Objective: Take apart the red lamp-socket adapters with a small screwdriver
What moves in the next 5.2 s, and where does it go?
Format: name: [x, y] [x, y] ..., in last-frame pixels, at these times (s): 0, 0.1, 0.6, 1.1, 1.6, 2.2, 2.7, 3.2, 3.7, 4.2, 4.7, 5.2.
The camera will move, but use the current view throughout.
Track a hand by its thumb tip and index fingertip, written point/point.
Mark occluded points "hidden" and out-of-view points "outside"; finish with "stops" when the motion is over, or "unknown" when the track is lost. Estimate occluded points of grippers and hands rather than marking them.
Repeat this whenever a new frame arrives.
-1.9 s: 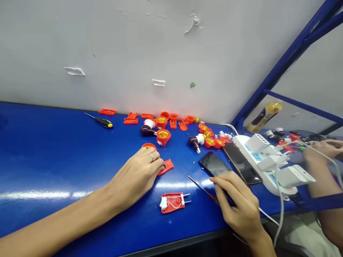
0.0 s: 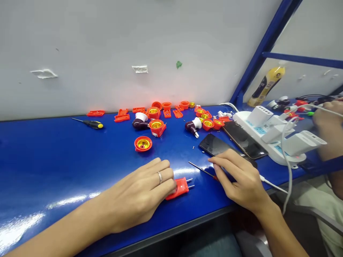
red plug body with two pins: [180, 190] [179, 190] [177, 191] stops
red plastic cover plate: [179, 187] [178, 187] [177, 188] [174, 191] [174, 191] [174, 191] [174, 191] [174, 191] [174, 191] [173, 191] [177, 189] [175, 189]
left hand: [171, 183]/[173, 192] [170, 183]/[172, 193] [166, 181]/[171, 191] [160, 171]/[163, 180] [154, 166]/[157, 177] [154, 165]/[156, 177] [154, 166]/[155, 179] [150, 187]/[168, 184] [147, 180]/[159, 183] [162, 183]/[168, 195] [166, 189]/[171, 198] [164, 191]/[172, 196]
right hand: [217, 166]/[208, 162] [219, 166]/[209, 163] [222, 183]/[217, 177] [207, 155]/[201, 152] [204, 151]/[203, 153] [206, 149]/[204, 151] [207, 144]/[207, 147] [171, 175]/[168, 183] [159, 176]/[160, 179] [235, 181]/[227, 173] [232, 180]/[224, 175] [219, 182]/[214, 178]

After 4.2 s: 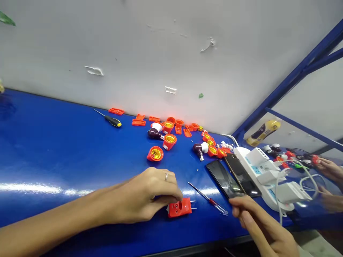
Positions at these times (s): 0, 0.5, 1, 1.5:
left hand: [175, 196]/[180, 210] [173, 204]/[178, 215] [170, 206]/[179, 212] [168, 193]/[179, 200]
right hand: [240, 212]/[231, 203] [235, 212]/[227, 204] [222, 211]/[216, 205] [222, 213]/[217, 209]

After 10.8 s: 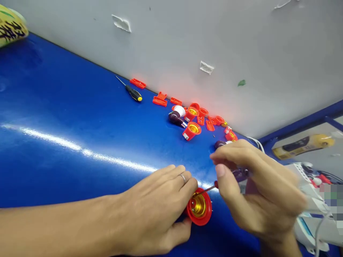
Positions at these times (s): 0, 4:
red and clear-handled screwdriver: [215, 186] [228, 208]
left hand: [185, 214]/[189, 207] [193, 209]/[205, 191]
right hand: [218, 166]/[211, 165] [255, 190]/[255, 222]

